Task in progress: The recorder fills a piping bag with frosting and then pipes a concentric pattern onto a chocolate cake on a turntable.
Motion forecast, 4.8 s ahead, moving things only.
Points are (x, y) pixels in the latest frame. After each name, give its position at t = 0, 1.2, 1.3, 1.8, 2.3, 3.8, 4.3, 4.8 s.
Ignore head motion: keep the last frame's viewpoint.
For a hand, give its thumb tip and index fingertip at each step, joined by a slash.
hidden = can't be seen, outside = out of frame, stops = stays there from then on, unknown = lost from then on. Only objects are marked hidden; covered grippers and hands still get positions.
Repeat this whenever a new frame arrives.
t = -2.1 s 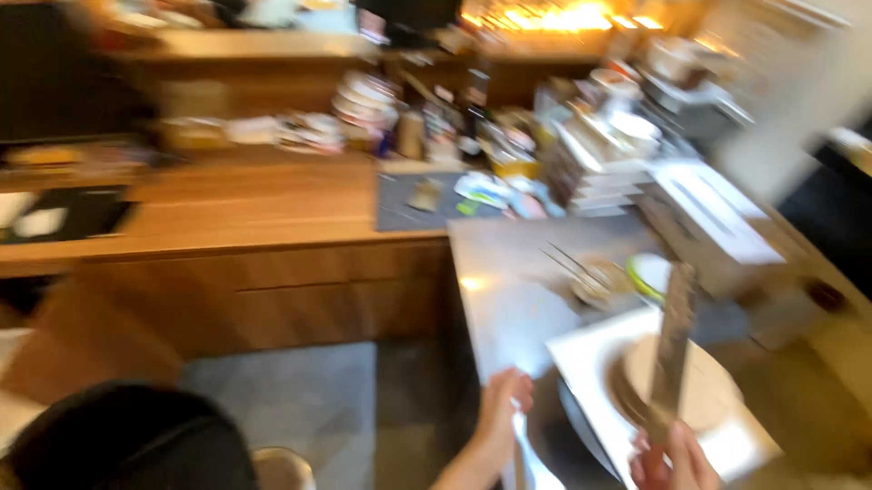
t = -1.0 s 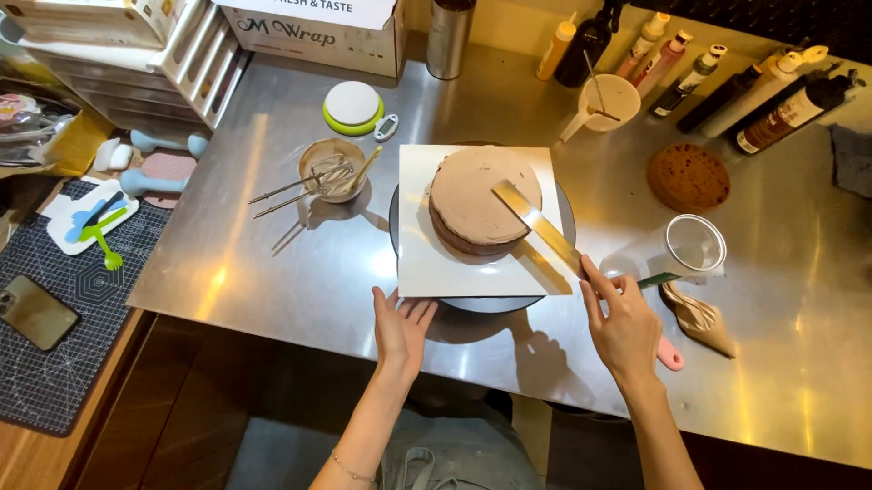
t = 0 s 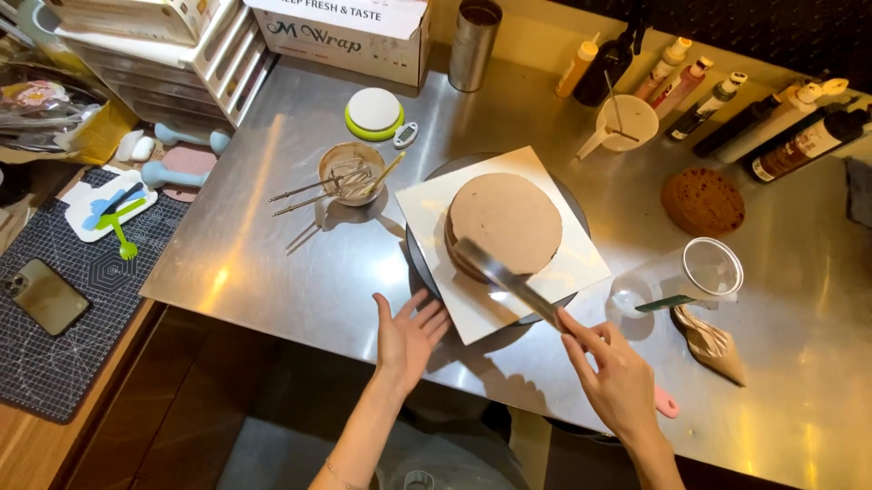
long icing spatula with pink handle: (561, 321) (607, 296) (599, 301) (605, 286) (563, 318) (587, 141) (466, 131) (471, 142)
frosted chocolate layer cake: (503, 226) (518, 218) (516, 217) (509, 214) (493, 221) (519, 217) (535, 222) (528, 225)
square white cake board: (500, 244) (502, 230) (501, 232) (494, 238) (488, 249) (534, 248) (559, 255) (542, 261)
round dark cake turntable: (499, 248) (498, 241) (497, 242) (494, 245) (491, 254) (525, 250) (538, 256) (525, 259)
left hand: (371, 295)/(426, 290) (350, 275)/(403, 267) (351, 272)/(404, 266) (366, 287)/(415, 285) (371, 299)/(423, 297) (405, 306)/(433, 290) (402, 319)/(434, 298) (371, 306)/(403, 286)
right hand: (569, 339)/(566, 310) (606, 313)/(611, 287) (599, 316)/(603, 290) (603, 308)/(605, 282) (565, 334)/(564, 306) (593, 154)/(576, 134) (462, 157)/(491, 127) (466, 186)/(493, 149)

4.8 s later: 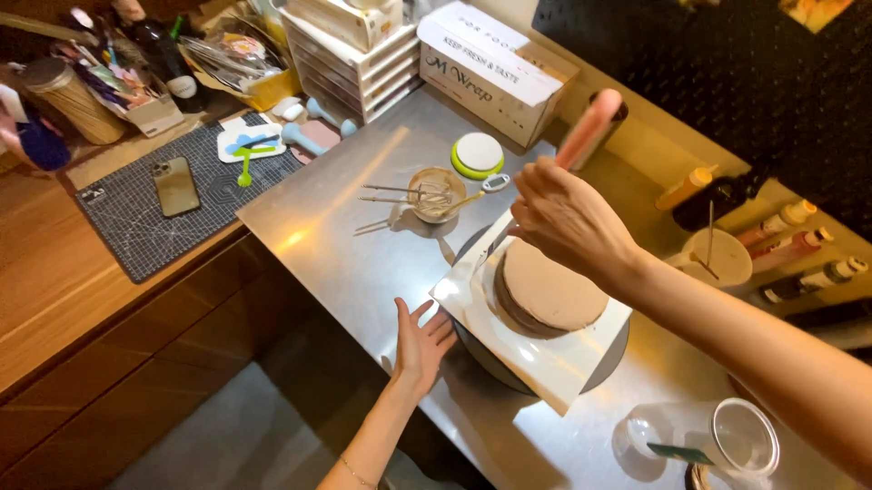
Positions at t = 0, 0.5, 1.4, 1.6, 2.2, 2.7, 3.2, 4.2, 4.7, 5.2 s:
long icing spatula with pink handle: (535, 199) (438, 184) outside outside outside outside outside (99, 154) outside outside
frosted chocolate layer cake: (549, 283) (537, 312) stops
square white cake board: (533, 304) outside stops
round dark cake turntable: (534, 312) (489, 301) stops
left hand: (395, 303)/(431, 303) (303, 288)/(321, 269) (17, 389)/(35, 369) (4, 391)/(22, 372) outside outside outside (57, 305)/(61, 280) outside outside
right hand: (516, 233)/(552, 212) (428, 189)/(441, 185) outside outside outside outside outside (133, 164)/(86, 131) outside outside

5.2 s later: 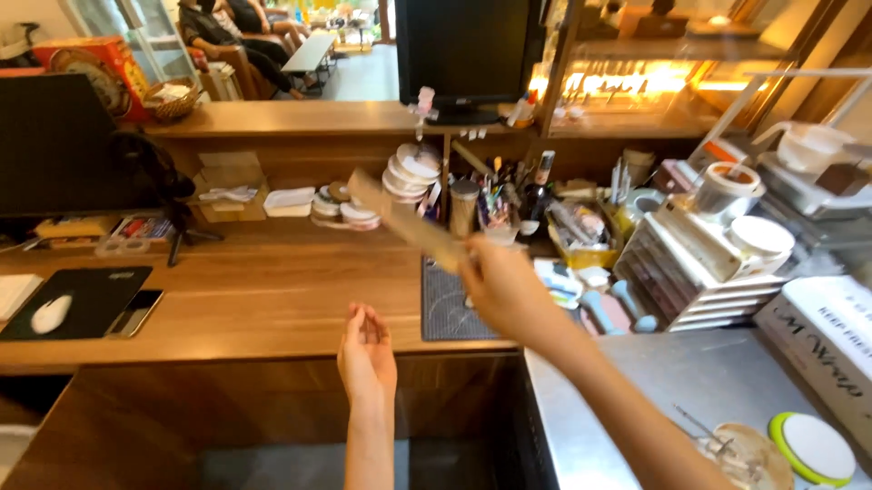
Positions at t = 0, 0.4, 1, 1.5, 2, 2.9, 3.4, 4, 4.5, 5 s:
long icing spatula with pink handle: (465, 264) (480, 298) outside outside outside outside outside outside outside outside
left hand: (356, 314)/(354, 305) (390, 315)/(391, 304) (570, 446)/(570, 429) outside outside outside outside outside outside outside
right hand: (464, 260)/(465, 250) (479, 304)/(477, 287) outside outside outside outside outside outside outside outside

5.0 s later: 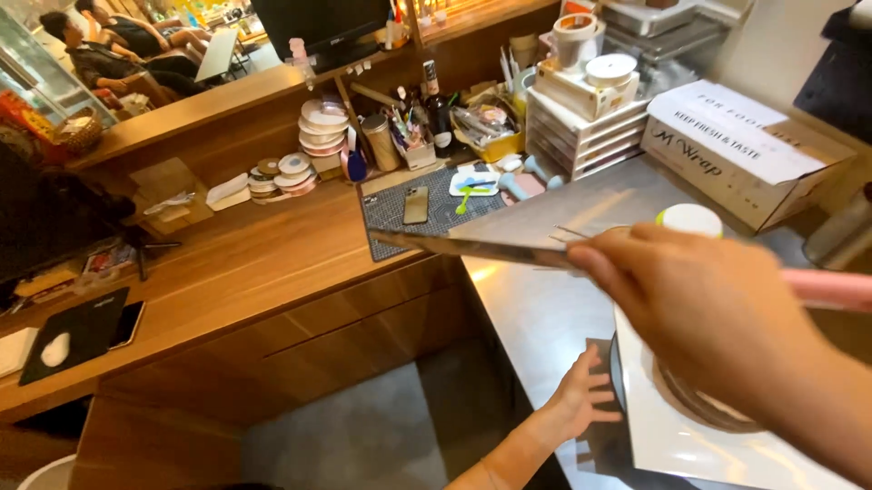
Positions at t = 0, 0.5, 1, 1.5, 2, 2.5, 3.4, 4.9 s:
long icing spatula with pink handle: (593, 261) (737, 360) outside (809, 474) (794, 476) outside (725, 412) (795, 431)
frosted chocolate layer cake: (715, 381) (737, 346) (745, 350) (743, 349) (745, 346) (736, 348) (731, 350) (723, 365)
square white cake board: (708, 406) (717, 370) (720, 369) (715, 364) (714, 364) (722, 370) (717, 374) (701, 369)
round dark cake turntable: (692, 406) (709, 382) (714, 375) (709, 370) (714, 372) (717, 380) (714, 382) (699, 374)
left hand: (589, 343)/(597, 353) (568, 329)/(593, 346) (575, 311)/(600, 326) (573, 319)/(597, 334) (572, 343)/(598, 358) (568, 359)/(604, 378) (571, 350)/(599, 367) (573, 320)/(601, 355)
right hand: (589, 265)/(601, 261) (745, 382)/(735, 343) outside (798, 486)/(815, 458) outside/(808, 460) outside/(815, 478) (735, 429)/(730, 395) (779, 444)/(802, 425)

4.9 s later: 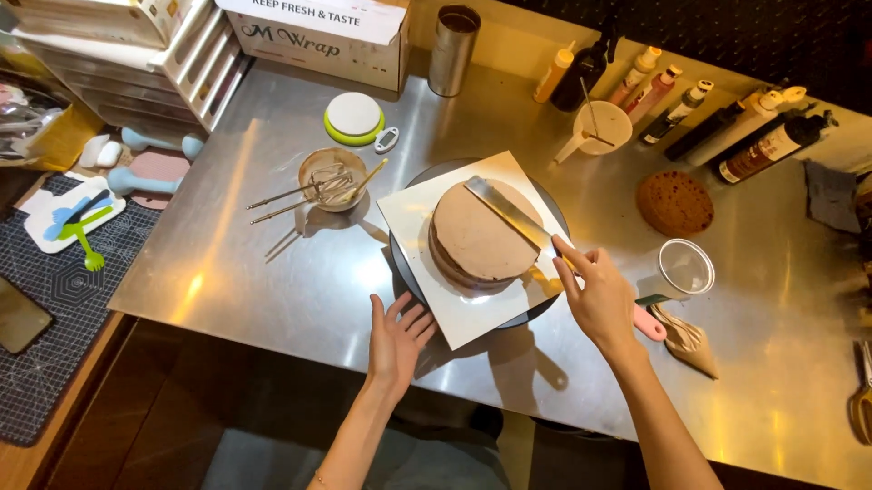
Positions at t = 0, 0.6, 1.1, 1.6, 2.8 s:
long icing spatula with pink handle: (559, 250) (586, 289) (601, 296) (563, 301) (806, 266)
frosted chocolate layer cake: (485, 233) (491, 237) (498, 233) (500, 224) (499, 217)
square white cake board: (477, 248) (481, 247) (485, 246) (485, 238) (495, 239)
left hand: (372, 298)/(408, 296) (362, 306)/(414, 303) (382, 307)/(429, 312) (353, 287)/(401, 293) (428, 346)/(466, 340)
right hand: (559, 267)/(558, 243) (586, 299)/(589, 275) (597, 308)/(602, 285) (560, 328)/(563, 301) (705, 289)/(711, 275)

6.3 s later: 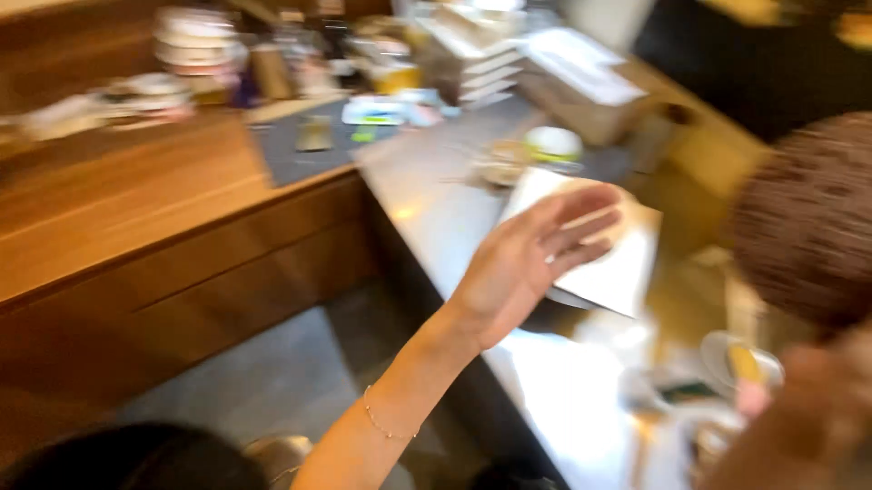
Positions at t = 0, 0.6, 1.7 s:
plain round chocolate sponge layer: hidden outside (678, 156)
left hand: (545, 194)/(595, 186) outside (648, 119)/(658, 123)

